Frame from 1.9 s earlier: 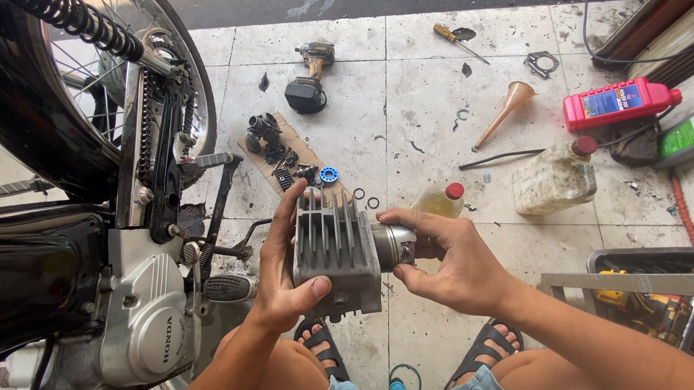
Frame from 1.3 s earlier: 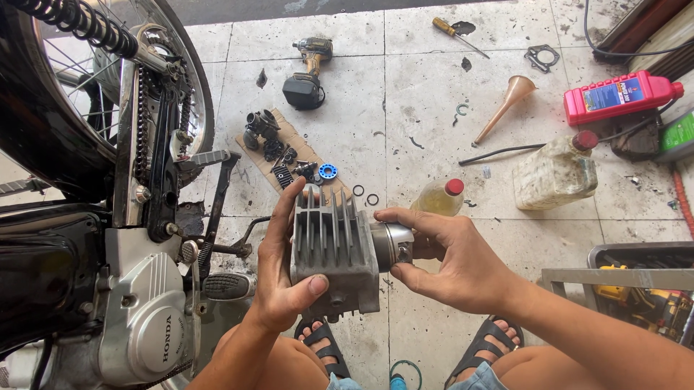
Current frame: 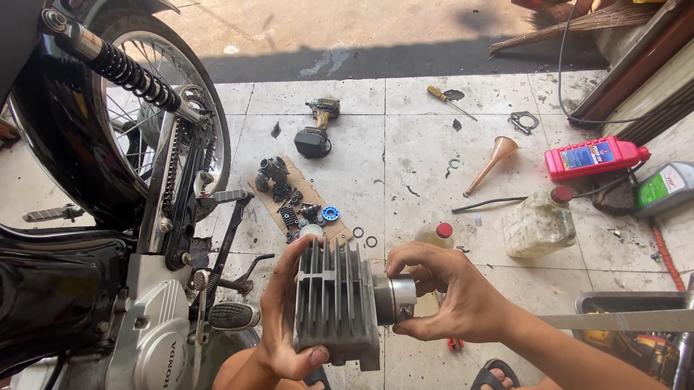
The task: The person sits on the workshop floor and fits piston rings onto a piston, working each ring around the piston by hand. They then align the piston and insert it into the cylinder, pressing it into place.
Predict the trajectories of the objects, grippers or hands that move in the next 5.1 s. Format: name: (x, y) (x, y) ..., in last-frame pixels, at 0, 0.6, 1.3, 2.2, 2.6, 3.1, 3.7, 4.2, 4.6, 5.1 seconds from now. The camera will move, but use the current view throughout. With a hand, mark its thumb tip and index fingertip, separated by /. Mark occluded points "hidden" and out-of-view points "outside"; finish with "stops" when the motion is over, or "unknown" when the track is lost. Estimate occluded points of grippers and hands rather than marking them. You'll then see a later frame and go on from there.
finned grey engine cylinder block: (337, 304) (334, 310) (335, 307) (337, 282) (337, 286) (332, 288) (323, 281) stops
silver piston: (402, 299) (403, 309) (399, 304) (389, 273) (389, 275) (384, 278) (378, 260) (379, 263) stops
left hand: (317, 353)/(310, 238) (315, 350)/(315, 241) (320, 349)/(314, 245) (328, 321)/(307, 227) (330, 322)/(307, 230) (323, 325)/(302, 232) (295, 252)/(316, 223) (298, 236)/(331, 238) stops
right hand: (403, 333)/(392, 281) (403, 344)/(396, 296) (407, 340)/(393, 287) (390, 304)/(373, 250) (392, 302)/(374, 252) (386, 304)/(370, 253) (391, 288)/(369, 233) (391, 283)/(374, 236) (390, 284)/(374, 241) (386, 288)/(372, 243)

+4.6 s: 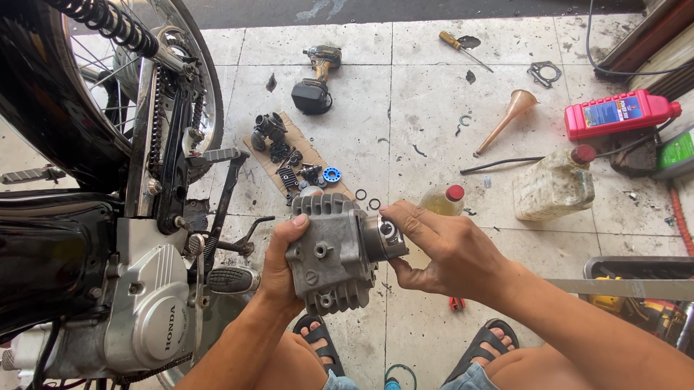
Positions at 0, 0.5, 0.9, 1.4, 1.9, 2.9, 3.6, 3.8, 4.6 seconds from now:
finned grey engine cylinder block: (331, 252) (330, 253) (340, 253) (367, 250) (366, 259) (359, 264) (352, 267) stops
silver piston: (390, 235) (391, 239) (401, 233) (417, 226) (420, 229) (416, 244) (411, 246) (413, 248) (402, 241)
left hand: (306, 203)/(340, 207) (307, 205)/(340, 209) (314, 239)/(317, 174) (355, 275)/(321, 178) (353, 278)/(320, 185) (345, 308)/(304, 204) (329, 298)/(300, 202) (333, 295)/(304, 203) (326, 285)/(306, 198)
right hand: (399, 256)/(384, 210) (394, 260)/(383, 213) (406, 278)/(393, 197) (421, 214)/(395, 218) (425, 227)/(395, 213) (423, 241)/(393, 219) (416, 242)/(401, 231) (415, 243)/(404, 233) (404, 231)/(395, 226)

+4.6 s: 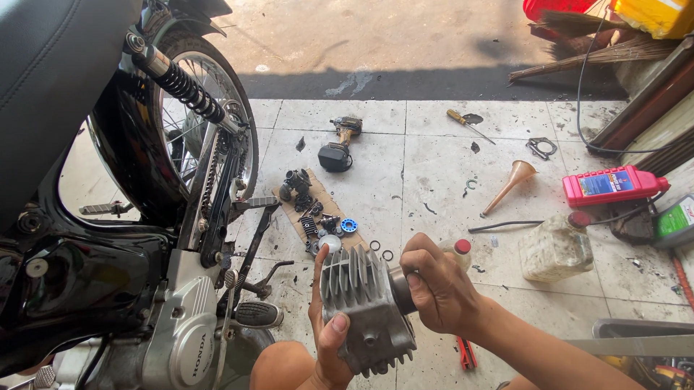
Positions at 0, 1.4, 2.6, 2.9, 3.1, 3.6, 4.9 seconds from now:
finned grey engine cylinder block: (364, 310) (356, 311) (355, 300) (356, 299) (354, 300) (357, 304) (371, 303)
left hand: (342, 319)/(327, 244) (358, 371)/(318, 264) (331, 317)/(316, 238) (333, 311)/(319, 239) (332, 311)/(319, 238) (330, 304)/(323, 240) (350, 299)/(339, 239)
right hand: (412, 277)/(404, 272) (420, 312)/(389, 263) (409, 275)/(391, 258) (408, 267)/(393, 259) (407, 266)/(393, 259) (407, 269)/(391, 261) (422, 269)/(398, 269)

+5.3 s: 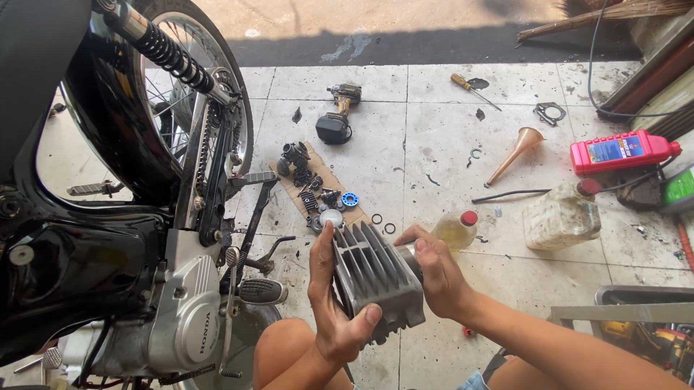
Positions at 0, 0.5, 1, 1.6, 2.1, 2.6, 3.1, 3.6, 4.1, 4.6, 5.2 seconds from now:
finned grey engine cylinder block: (375, 278) (337, 278) (340, 287) (379, 292) (372, 311) (375, 312) (387, 306) (376, 292) (355, 295) (354, 325) (385, 347)
silver piston: (412, 256) (384, 256) (380, 262) (413, 260) (418, 275) (418, 277) (415, 274) (418, 269) (409, 273) (408, 322) hidden
left hand: (377, 309)/(335, 222) (316, 232)/(354, 232) (304, 232)/(353, 240) (380, 349)/(334, 249) (352, 351)/(315, 260) (344, 323)/(329, 252) (382, 358)/(339, 259) (353, 305)/(336, 229) (323, 302)/(321, 230) (324, 351)/(327, 256) (357, 382)/(366, 277)
right hand: (420, 245)/(396, 255) (405, 242)/(387, 254) (397, 291)/(375, 232) (424, 242)/(390, 255) (428, 266)/(394, 265) (429, 270)/(396, 265) (421, 261)/(398, 277) (425, 246)/(407, 264) (437, 255)/(414, 248) outside/(390, 332) outside/(362, 362)

